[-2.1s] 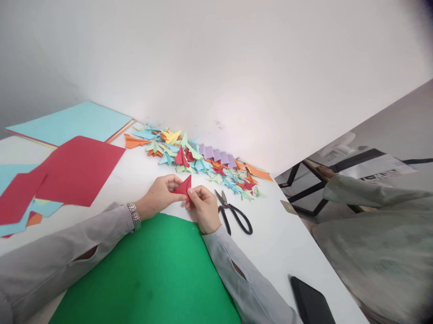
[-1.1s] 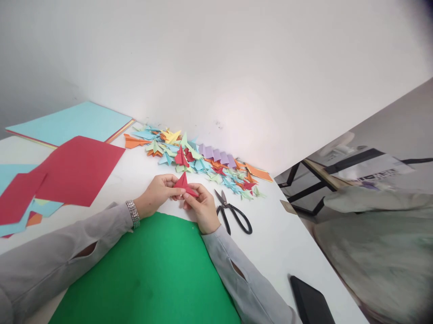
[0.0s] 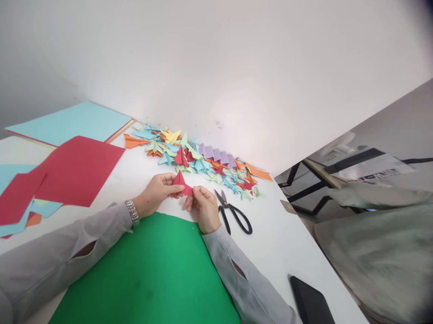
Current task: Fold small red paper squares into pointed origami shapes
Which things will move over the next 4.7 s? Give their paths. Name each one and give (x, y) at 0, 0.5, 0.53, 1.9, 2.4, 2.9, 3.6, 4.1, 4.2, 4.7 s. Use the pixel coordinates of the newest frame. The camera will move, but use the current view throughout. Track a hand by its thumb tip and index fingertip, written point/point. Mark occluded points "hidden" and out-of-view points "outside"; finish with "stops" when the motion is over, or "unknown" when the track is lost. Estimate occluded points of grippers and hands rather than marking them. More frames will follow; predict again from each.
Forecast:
right hand: (193, 185)/(190, 198) (190, 187)/(188, 200) (190, 187)/(188, 200) (188, 188)/(185, 197) (191, 186)/(190, 190) (190, 189)/(190, 185) (190, 190)/(190, 188) (189, 189)/(189, 188) (189, 189)/(190, 187) (185, 191)/(190, 191)

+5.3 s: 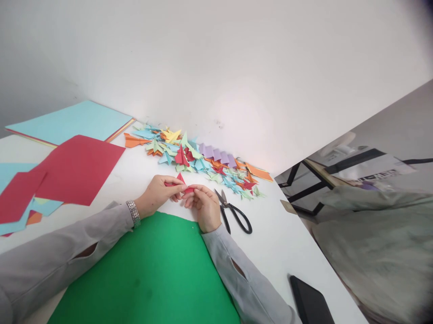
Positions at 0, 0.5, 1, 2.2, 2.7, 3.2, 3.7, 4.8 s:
right hand: (194, 188)/(189, 188) (193, 190)/(189, 186) (187, 188)/(189, 188) (187, 188)/(188, 193) (191, 185)/(188, 192) (190, 185)/(189, 192) (191, 185)/(189, 192) (185, 188)/(186, 197)

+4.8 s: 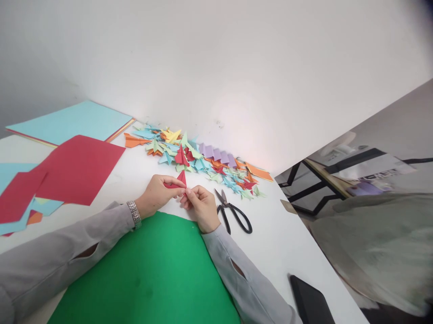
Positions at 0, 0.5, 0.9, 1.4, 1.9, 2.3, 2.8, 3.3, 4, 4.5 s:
left hand: (187, 191)/(185, 187) (187, 190)/(185, 180) (187, 190)/(183, 182) (187, 188)/(184, 179) (188, 186)/(182, 173) (190, 189)/(186, 187) stops

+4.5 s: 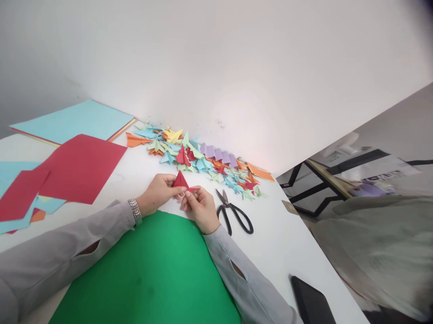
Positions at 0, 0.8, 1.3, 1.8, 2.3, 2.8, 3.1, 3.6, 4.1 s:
left hand: (191, 190)/(187, 189) (193, 190)/(186, 190) (191, 191)/(186, 190) (192, 190)/(185, 190) (187, 179)/(187, 185) (187, 181)/(179, 177) (188, 184)/(184, 177) (185, 184)/(184, 180) (189, 188)/(188, 183)
right hand: (184, 190)/(187, 193) (194, 185)/(188, 195) (198, 183)/(191, 195) (201, 182)/(190, 195) (191, 185)/(191, 196) (196, 183)/(196, 193) (194, 184)/(196, 192) (188, 189)/(189, 180) (188, 189)/(184, 183)

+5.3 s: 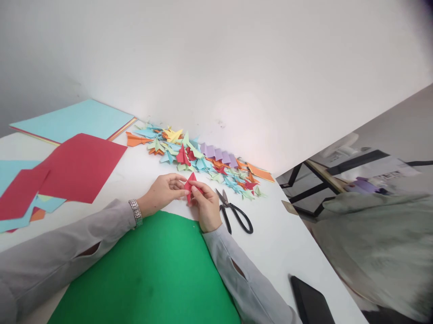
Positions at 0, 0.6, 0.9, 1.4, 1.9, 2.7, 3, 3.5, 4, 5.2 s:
left hand: (190, 193)/(188, 181) (189, 197)/(188, 181) (191, 189)/(190, 179) (191, 187)/(191, 184) (189, 187)/(190, 183) (187, 193)/(191, 184) (187, 191)/(192, 184) (188, 195)/(191, 185) (185, 192)/(193, 194) (186, 189)/(192, 190)

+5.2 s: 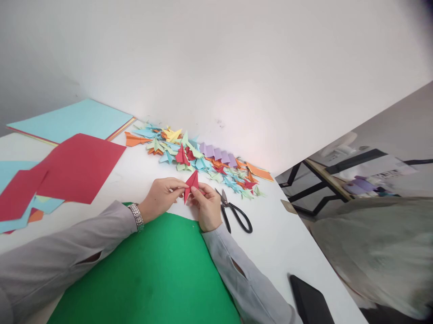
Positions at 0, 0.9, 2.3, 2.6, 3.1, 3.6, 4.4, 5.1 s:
left hand: (185, 189)/(191, 189) (189, 188)/(182, 186) (191, 191)/(186, 186) (190, 189)/(185, 188) (189, 186)/(184, 191) (189, 194)/(185, 187) (188, 195)/(187, 197) (191, 197)/(183, 200)
right hand: (191, 187)/(190, 183) (189, 188)/(188, 185) (186, 189)/(188, 187) (185, 190)/(188, 187) (185, 190)/(187, 188) (188, 188)/(189, 188) (186, 188)/(186, 193) (186, 189)/(188, 194)

